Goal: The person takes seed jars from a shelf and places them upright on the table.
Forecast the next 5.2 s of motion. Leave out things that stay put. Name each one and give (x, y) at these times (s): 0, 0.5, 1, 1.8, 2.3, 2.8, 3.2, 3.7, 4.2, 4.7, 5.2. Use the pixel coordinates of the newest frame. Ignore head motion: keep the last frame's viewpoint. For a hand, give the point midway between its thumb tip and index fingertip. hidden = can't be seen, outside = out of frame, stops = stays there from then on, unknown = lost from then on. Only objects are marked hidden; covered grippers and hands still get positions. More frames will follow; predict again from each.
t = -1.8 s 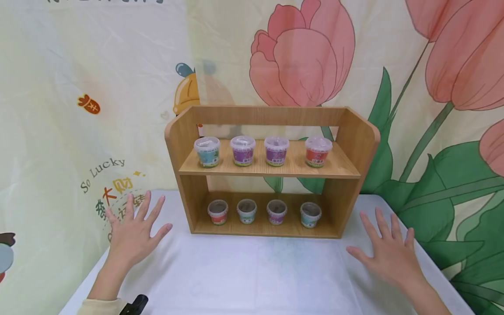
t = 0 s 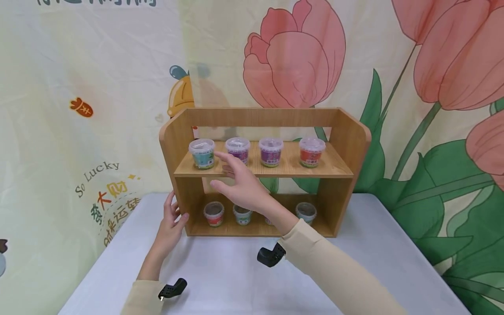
seed jar with teal label: (202, 153) (202, 153) (201, 153) (201, 154) (201, 156) (203, 157) (205, 160) (214, 168) (224, 196) (221, 216) (212, 229)
right hand: (210, 168) (204, 160) (195, 155) (195, 157) (195, 159) (197, 161) (199, 165) (207, 176) (217, 202) (214, 221) (206, 236)

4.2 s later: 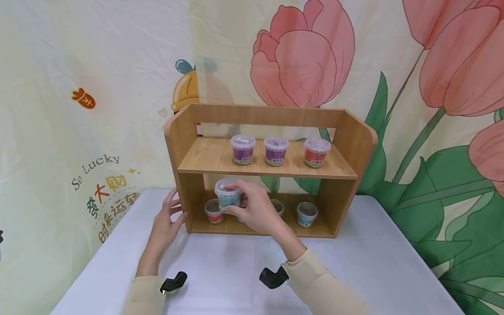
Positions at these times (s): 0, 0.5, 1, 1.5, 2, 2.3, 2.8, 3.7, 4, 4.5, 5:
seed jar with teal label: (228, 193) (224, 214) (214, 227) (211, 240) (206, 245) stops
right hand: (222, 200) (217, 219) (208, 233) (203, 244) (200, 250) (203, 251) (206, 251) (235, 192) (249, 166) (239, 155) (234, 147)

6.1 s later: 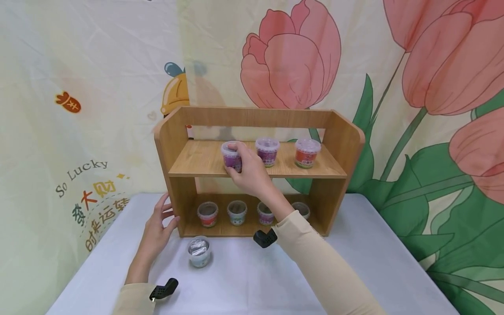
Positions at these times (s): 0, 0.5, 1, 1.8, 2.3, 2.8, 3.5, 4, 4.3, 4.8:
seed jar with purple label: (232, 156) (233, 158) (237, 162) (241, 178) (246, 198) (243, 215) (238, 233) (232, 241) (231, 246) (226, 247)
right hand: (225, 157) (226, 160) (229, 164) (233, 181) (238, 201) (235, 218) (229, 238) (224, 246) (222, 250) (220, 250)

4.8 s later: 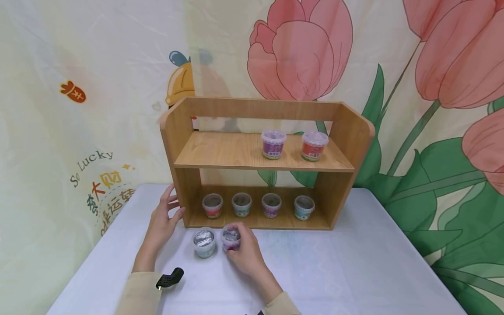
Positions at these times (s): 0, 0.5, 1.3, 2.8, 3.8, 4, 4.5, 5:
right hand: (225, 242) (226, 245) (240, 234) (267, 143) (265, 146) (266, 147) (266, 148) (267, 151)

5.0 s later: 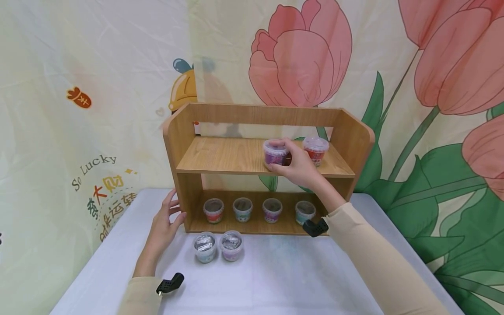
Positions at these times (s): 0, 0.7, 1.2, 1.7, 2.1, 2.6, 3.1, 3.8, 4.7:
seed jar with purple label: (276, 153) (276, 157) (278, 159) (279, 162) (280, 165) (278, 183) (275, 206) (262, 237) (255, 245)
right hand: (268, 155) (270, 160) (271, 163) (272, 166) (274, 170) (271, 188) (266, 211) (253, 243) (249, 249)

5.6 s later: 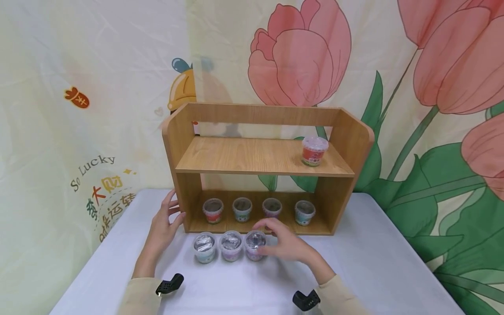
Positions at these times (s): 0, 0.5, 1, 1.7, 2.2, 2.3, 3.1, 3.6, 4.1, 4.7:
seed jar with red label: (314, 151) (314, 151) (314, 151) (314, 151) (315, 151) (315, 151) (315, 153) (315, 155) (317, 157) (320, 162)
right hand: (254, 240) (294, 200) (326, 162) (316, 149) (308, 148) (307, 149) (308, 151) (308, 154) (310, 158) (312, 163)

